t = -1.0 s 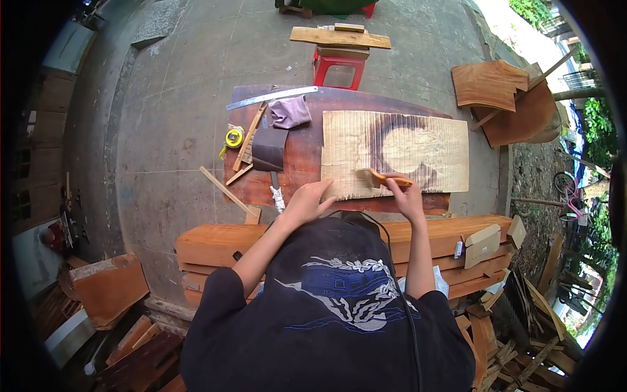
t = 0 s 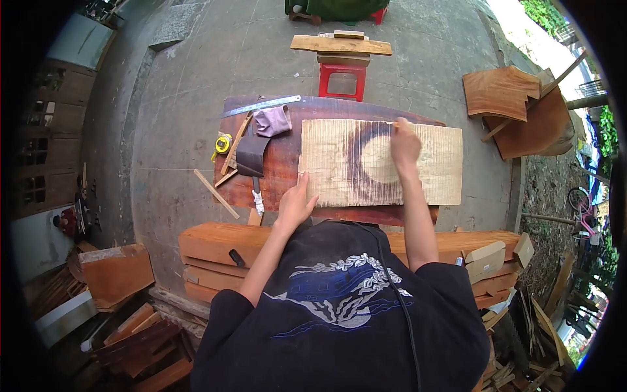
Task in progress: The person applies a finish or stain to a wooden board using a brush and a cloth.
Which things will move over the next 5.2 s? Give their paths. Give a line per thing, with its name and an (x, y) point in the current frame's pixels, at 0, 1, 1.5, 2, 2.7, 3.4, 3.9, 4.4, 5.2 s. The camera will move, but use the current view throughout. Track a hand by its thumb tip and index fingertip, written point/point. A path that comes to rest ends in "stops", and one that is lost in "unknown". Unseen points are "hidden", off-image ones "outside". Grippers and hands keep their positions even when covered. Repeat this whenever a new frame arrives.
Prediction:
paintbrush with orange handle: (398, 128) (427, 146) (334, 170) (309, 197) (450, 203) (370, 185) (372, 208) (361, 222) (420, 213)
left hand: (316, 198)/(305, 172) (310, 196)/(302, 172) (299, 189)/(300, 174) (292, 176)/(287, 180) (321, 191)/(321, 163) (320, 197)/(320, 166) (315, 191)/(320, 165) stops
right hand: (396, 125)/(396, 128) (432, 142)/(430, 141) (338, 171)/(337, 168) (308, 204)/(310, 199) (446, 198)/(446, 196) (367, 191)/(367, 185) (370, 212)/(373, 206) (361, 224)/(362, 220) (417, 216)/(418, 214)

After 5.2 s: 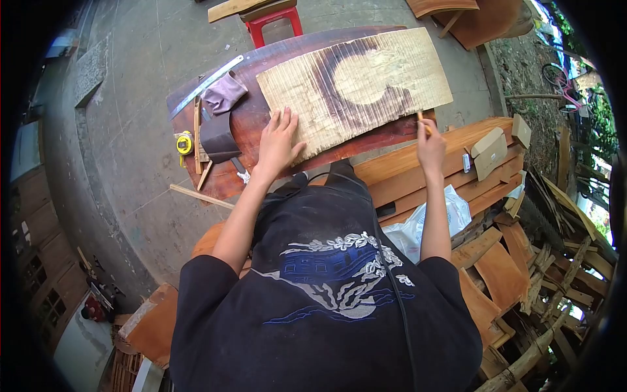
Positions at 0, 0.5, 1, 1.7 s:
paintbrush with orange handle: (422, 121) (418, 85) (394, 33) (382, 34)
left hand: (301, 144)/(295, 113) (309, 153)/(297, 112) stops
right hand: (421, 124)/(419, 122) (416, 85)/(413, 84) (393, 33)/(390, 33) (380, 35)/(379, 39)

